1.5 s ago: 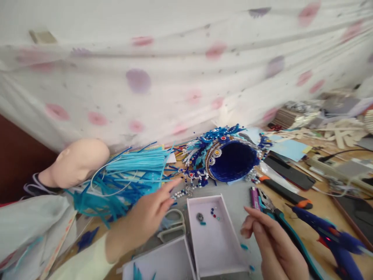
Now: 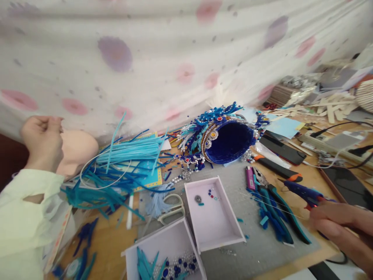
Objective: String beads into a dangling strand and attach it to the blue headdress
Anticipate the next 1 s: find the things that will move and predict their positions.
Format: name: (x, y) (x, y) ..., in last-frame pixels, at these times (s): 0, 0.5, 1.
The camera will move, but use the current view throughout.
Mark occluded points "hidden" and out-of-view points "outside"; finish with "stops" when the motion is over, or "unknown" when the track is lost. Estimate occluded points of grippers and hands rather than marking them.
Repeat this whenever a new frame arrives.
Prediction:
thin silver wire: (256, 198) (270, 186) hidden

